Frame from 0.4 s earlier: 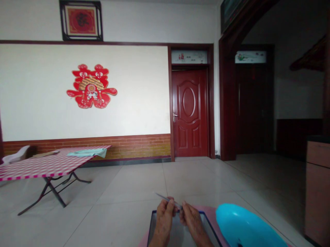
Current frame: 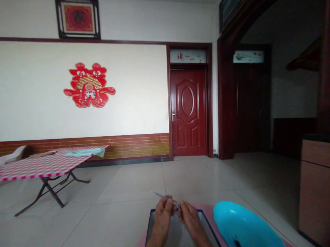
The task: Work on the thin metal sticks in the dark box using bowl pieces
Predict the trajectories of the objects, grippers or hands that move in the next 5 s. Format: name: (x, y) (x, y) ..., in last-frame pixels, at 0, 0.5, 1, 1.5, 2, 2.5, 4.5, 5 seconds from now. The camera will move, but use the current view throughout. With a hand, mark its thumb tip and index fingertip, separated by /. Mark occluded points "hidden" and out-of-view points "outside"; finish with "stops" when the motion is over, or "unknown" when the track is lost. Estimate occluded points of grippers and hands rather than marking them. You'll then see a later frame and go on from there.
thin gray metal stick: (168, 200) (167, 200) (168, 199) (167, 200) (168, 200) (169, 200) (178, 207) (184, 204)
left hand: (172, 198)/(173, 199) (172, 198)/(172, 197) (172, 198)/(171, 197) (172, 199)/(172, 197) (173, 199)/(173, 199) (172, 199)/(173, 198) (183, 211)/(187, 202) (181, 210)/(185, 202)

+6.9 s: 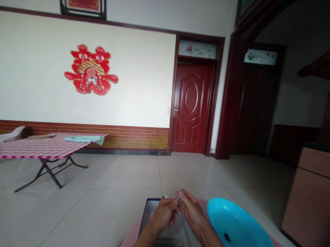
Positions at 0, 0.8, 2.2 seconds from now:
left hand: (178, 198)/(179, 211) (174, 201)/(177, 202) (167, 227)/(166, 226)

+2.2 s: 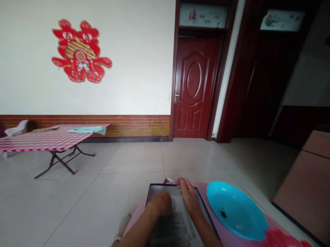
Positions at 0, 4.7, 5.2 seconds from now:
small dark piece: (223, 214) (209, 189) (189, 186)
left hand: (170, 207)/(169, 206) (173, 195)/(176, 193) (173, 194)/(177, 192)
right hand: (181, 180)/(177, 180) (212, 184)/(208, 183) (190, 185)/(188, 186)

